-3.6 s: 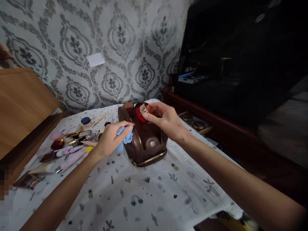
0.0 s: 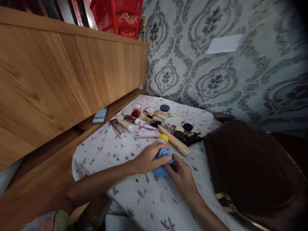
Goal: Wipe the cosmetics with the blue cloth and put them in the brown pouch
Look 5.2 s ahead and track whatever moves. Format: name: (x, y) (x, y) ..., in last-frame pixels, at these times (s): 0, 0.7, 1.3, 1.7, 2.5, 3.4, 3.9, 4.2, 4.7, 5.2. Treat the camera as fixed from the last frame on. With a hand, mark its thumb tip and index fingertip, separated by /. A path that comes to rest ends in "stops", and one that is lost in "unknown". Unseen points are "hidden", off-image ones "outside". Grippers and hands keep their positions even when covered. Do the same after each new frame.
smartphone: (100, 116) (100, 115) (101, 117) (101, 119) (101, 118) (113, 129) (124, 135) (124, 137) (125, 142) (120, 141)
left hand: (170, 155)/(170, 153) (106, 121)/(92, 116) (101, 126)/(91, 118) (101, 127)/(92, 120) (101, 126)/(93, 121) (108, 140)/(102, 135) (117, 149)/(109, 145) (119, 152)/(109, 148) (121, 157)/(109, 157) (116, 156)/(104, 155)

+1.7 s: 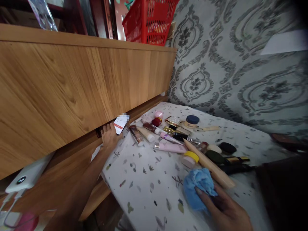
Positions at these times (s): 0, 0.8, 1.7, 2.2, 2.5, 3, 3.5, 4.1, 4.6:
smartphone: (121, 123) (121, 123) (134, 136) (147, 147) (148, 150) (149, 157) (143, 155) (122, 126) (121, 121)
left hand: (120, 131)/(113, 123) (120, 131)/(114, 125) (127, 148)/(122, 142) (137, 160)/(130, 155) (139, 165)/(130, 160) (140, 171)/(129, 170) (136, 169)/(124, 167) (120, 135)/(114, 130) (121, 128)/(114, 124)

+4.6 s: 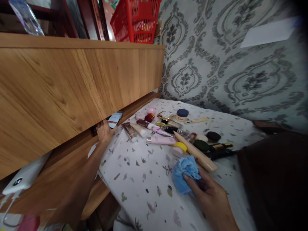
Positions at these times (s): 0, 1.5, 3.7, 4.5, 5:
blue cloth: (185, 173) (183, 172) (175, 175) (176, 185) (178, 179)
red jar with yellow-gold lid: (150, 117) (150, 117) (152, 117) (199, 176) (198, 176)
left hand: (115, 126)/(108, 123) (188, 115)/(185, 107) (155, 121)/(154, 111) (200, 179)/(204, 160) (173, 179)/(178, 177)
right hand: (182, 173)/(181, 170) (189, 185)/(181, 162) (172, 182)/(174, 169) (187, 174)/(193, 158) (187, 174)/(194, 161)

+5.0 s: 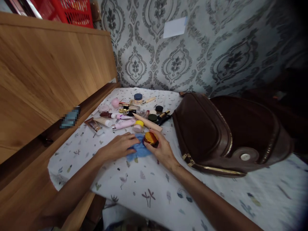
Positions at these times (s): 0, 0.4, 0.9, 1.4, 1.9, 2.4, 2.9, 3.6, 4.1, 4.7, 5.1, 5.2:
blue cloth: (139, 148) (137, 138) (153, 144) (147, 144) (150, 145) (146, 144) (146, 143) (141, 140) (139, 142) (139, 148) (140, 148) (142, 148)
red jar with yellow-gold lid: (151, 139) (155, 143) (162, 145) (161, 144) (163, 143) (158, 144) (153, 142) (146, 145) (145, 149) (146, 151) (150, 147) (153, 146)
left hand: (136, 149)/(139, 146) (134, 136)/(138, 133) (152, 143)/(158, 136) (149, 142)/(154, 136) (155, 156)/(156, 134) (154, 155)/(152, 135) (153, 147)/(151, 137) (148, 139)/(150, 139) (147, 136)/(149, 149) (145, 132)/(143, 148) (144, 131)/(145, 148) (145, 133)/(146, 149)
right hand: (144, 141)/(148, 130) (151, 148)/(156, 136) (153, 152)/(153, 139) (152, 150)/(152, 138) (155, 146)/(154, 142) (154, 153)/(153, 137) (152, 149)/(152, 140) (148, 153)/(152, 140) (149, 157)/(148, 143) (148, 159)/(150, 143) (151, 153)/(154, 139) (153, 151)/(156, 137)

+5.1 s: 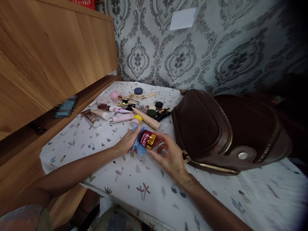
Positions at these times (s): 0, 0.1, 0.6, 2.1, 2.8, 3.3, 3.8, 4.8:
blue cloth: (137, 142) (139, 141) (145, 139) (151, 137) (151, 139) (153, 141) (151, 139) (140, 137)
red jar with yellow-gold lid: (149, 140) (152, 139) (156, 143) (160, 137) (159, 139) (163, 143) (169, 131) (156, 139)
left hand: (143, 125)/(142, 142) (143, 126)/(143, 143) (155, 149)/(152, 132) (157, 146)/(157, 124) (159, 149)/(162, 129) (153, 147)/(163, 135) (155, 142)/(157, 137) (154, 128)/(152, 132)
right hand: (148, 147)/(152, 133) (150, 145)/(154, 132) (149, 146)/(151, 134) (156, 139)/(156, 133) (161, 135)/(156, 129) (165, 134)/(158, 136) (173, 129)/(162, 131) (152, 148)/(156, 130)

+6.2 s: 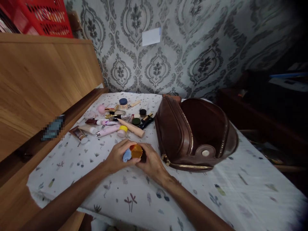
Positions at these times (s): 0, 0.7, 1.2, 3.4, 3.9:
blue cloth: (127, 155) (136, 156) (171, 149) (170, 153) (171, 154)
red jar with yellow-gold lid: (137, 152) (151, 149) (222, 109) hidden hidden
left hand: (139, 158)/(139, 145) (153, 158)/(156, 136) (170, 140)/(197, 135) (175, 143)/(193, 136) (175, 143)/(199, 135)
right hand: (135, 160)/(133, 147) (147, 157)/(144, 138) (208, 115)/(218, 102) unknown

